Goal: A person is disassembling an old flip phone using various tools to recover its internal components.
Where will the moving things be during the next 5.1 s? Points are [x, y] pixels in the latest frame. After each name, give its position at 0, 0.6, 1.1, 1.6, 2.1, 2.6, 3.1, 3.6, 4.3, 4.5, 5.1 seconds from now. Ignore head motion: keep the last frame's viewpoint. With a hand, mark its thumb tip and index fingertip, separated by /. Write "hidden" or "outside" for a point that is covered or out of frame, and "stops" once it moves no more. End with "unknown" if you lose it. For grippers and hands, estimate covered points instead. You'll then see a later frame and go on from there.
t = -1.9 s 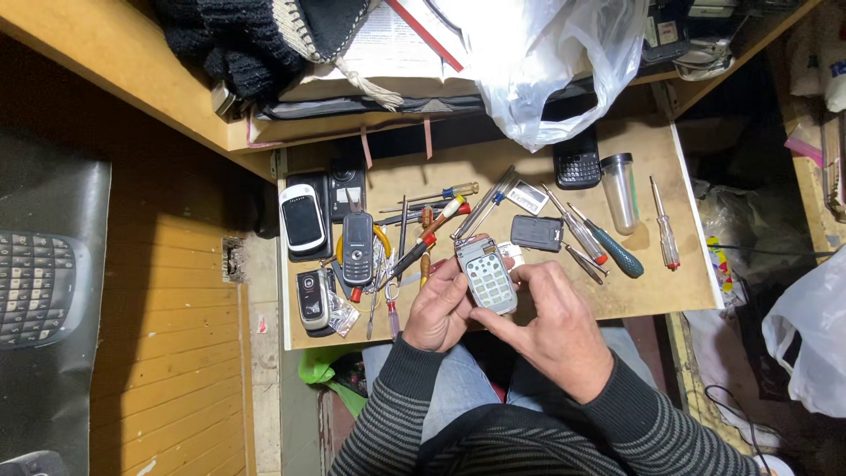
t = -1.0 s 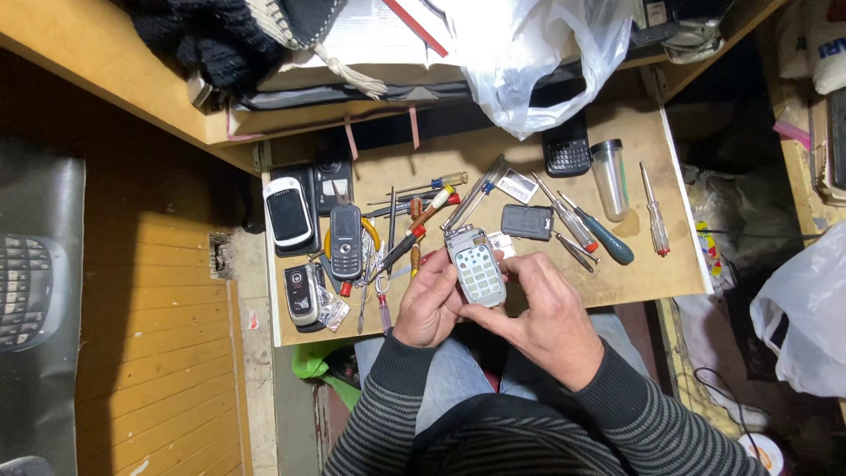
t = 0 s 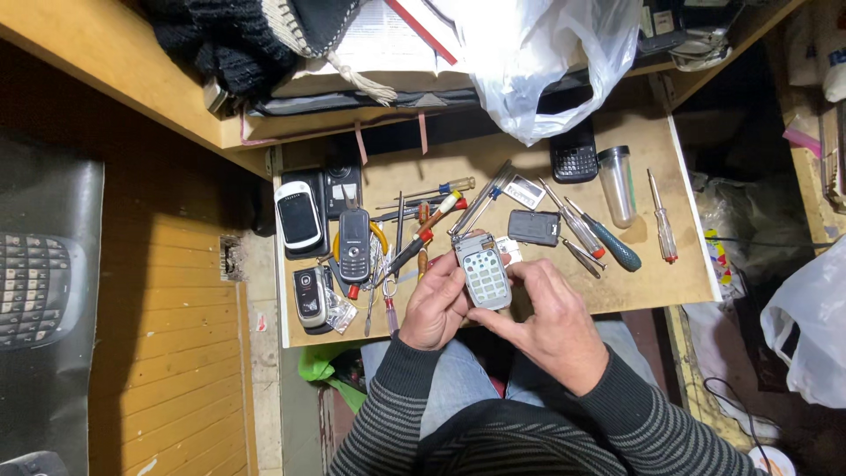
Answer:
silver phone keypad board: [482, 272] [486, 274] [502, 290] [475, 282] [446, 275] [436, 277] [479, 299] [523, 293] [579, 337] [571, 368] [513, 334]
white phone circuit board: [509, 251] [509, 251] [509, 251] [509, 251] [502, 253] [497, 240] stops
left hand: [462, 269]/[479, 236] [467, 263]/[484, 239] [498, 288]/[504, 261] [473, 282]/[476, 256] [445, 275]/[449, 245] [435, 277]/[439, 246] [476, 299]/[480, 269] [522, 293]/[531, 269] [564, 343]/[587, 328] [566, 359]/[585, 343] [520, 333]/[534, 312]
right hand: [474, 312]/[506, 276] [473, 318]/[509, 283] [563, 286]/[578, 275] [535, 295]/[535, 277] [512, 281]/[519, 259] [482, 299]/[491, 271] [504, 293]/[506, 273] [619, 255]/[622, 243] [591, 266]/[588, 255] [531, 294]/[522, 281] [546, 352]/[538, 341]

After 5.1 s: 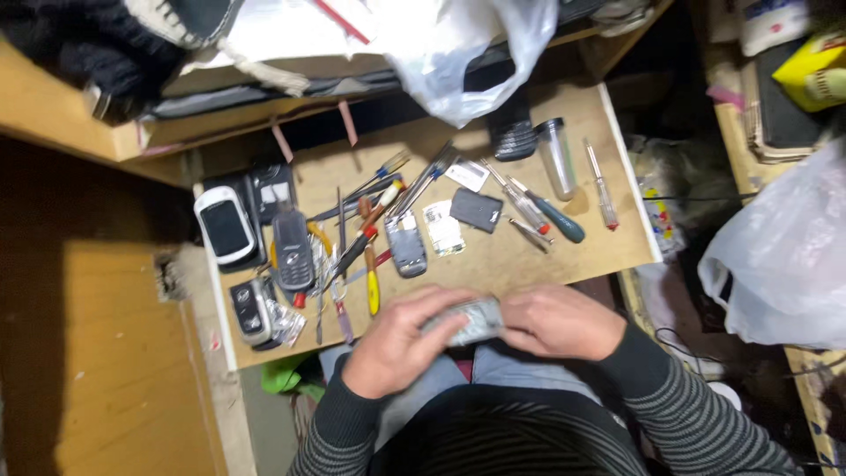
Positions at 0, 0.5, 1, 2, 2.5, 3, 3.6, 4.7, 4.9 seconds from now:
silver phone keypad board: [467, 323] [478, 279] [475, 276] [477, 276] [478, 275] [475, 273] [473, 272] [475, 278] [474, 281]
dark green-handled screwdriver: [550, 213] [550, 213] [550, 213] [550, 213] [565, 213] [525, 258] [519, 257] hidden hidden
left hand: [470, 324]/[484, 299] [478, 280]/[483, 258] [474, 276]/[476, 253] [495, 292]/[481, 259] [494, 289]/[478, 258] [492, 287]/[479, 252] [491, 287]/[479, 251] [484, 291]/[477, 266] [487, 289]/[477, 270]
right hand: [502, 334]/[494, 324] [540, 237]/[541, 221] [568, 239]/[566, 229] [594, 220]/[595, 207] [572, 234]/[582, 219] [524, 268]/[523, 244] [514, 266]/[514, 245] [486, 252]/[487, 246] [481, 266]/[478, 246]

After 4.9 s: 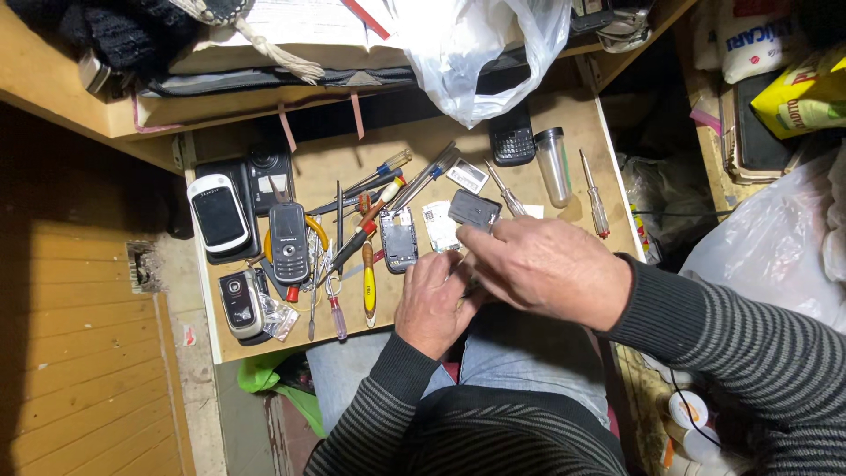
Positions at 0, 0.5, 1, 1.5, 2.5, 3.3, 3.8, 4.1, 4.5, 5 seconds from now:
right hand: [483, 266]/[481, 246] [484, 263]/[491, 241] [486, 260]/[494, 252] [488, 252]/[494, 246] [494, 249]/[500, 243] [493, 248]/[504, 237] [495, 245]/[517, 240] [482, 256]/[498, 238] [484, 256]/[501, 244] [494, 240]/[501, 236]

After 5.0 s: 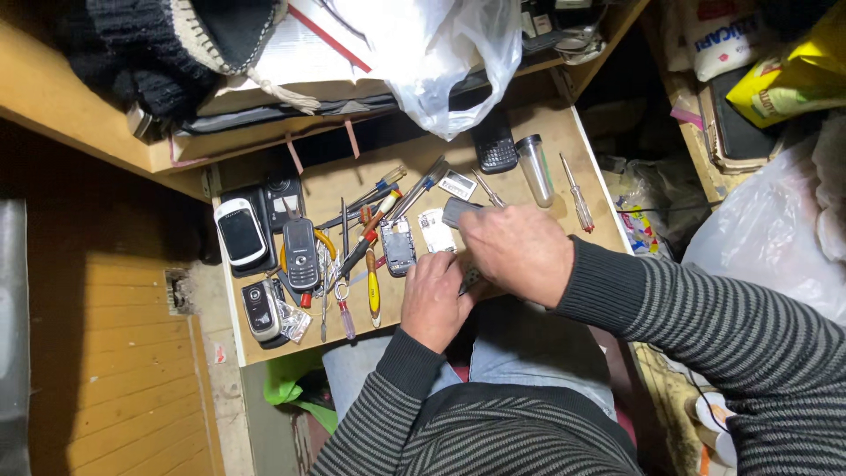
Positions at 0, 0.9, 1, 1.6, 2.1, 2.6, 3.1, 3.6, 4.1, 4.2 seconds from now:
dark green-handled screwdriver: hidden hidden hidden hidden hidden hidden hidden [573, 210] [544, 223] [526, 223]
right hand: [476, 237]/[484, 233] [473, 251]/[486, 234] [478, 241]/[491, 233] [469, 253]/[461, 233] [482, 238]/[487, 227] [471, 242]/[497, 235] [498, 247]/[496, 245] [572, 223]/[570, 208] [547, 236]/[552, 227] [538, 241]/[541, 233]

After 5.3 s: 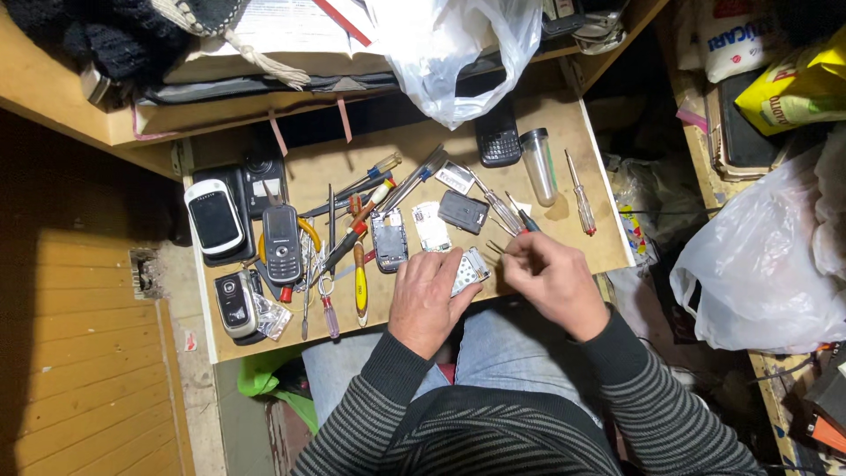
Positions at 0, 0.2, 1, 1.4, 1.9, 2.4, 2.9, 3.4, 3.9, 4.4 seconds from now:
metal tweezers: [504, 253] [507, 247] [488, 251] stops
right hand: [505, 260]/[510, 252] [508, 254]/[506, 238] [486, 255]/[485, 245] [483, 256]/[479, 249] stops

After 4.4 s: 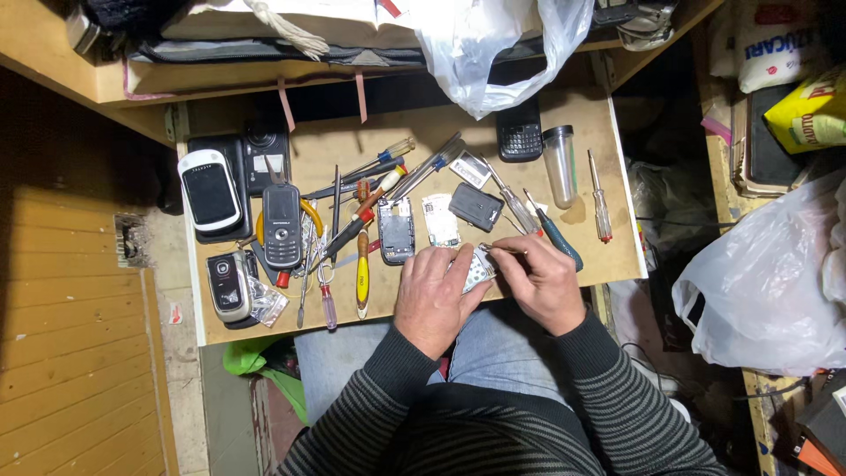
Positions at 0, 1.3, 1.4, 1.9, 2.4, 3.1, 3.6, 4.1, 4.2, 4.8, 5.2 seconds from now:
metal tweezers: [498, 249] [512, 243] [512, 242] [513, 241] [514, 241] [516, 246] [514, 248] [509, 252] [509, 250] [589, 227] [575, 222]
right hand: [495, 250]/[492, 248] [503, 244]/[502, 236] [504, 246]/[501, 236] [505, 246]/[504, 238] [507, 243]/[505, 236] [508, 248]/[506, 241] [505, 250]/[503, 244] [500, 251]/[499, 245] [501, 251]/[499, 245] [575, 229]/[579, 221] [582, 232]/[572, 222]

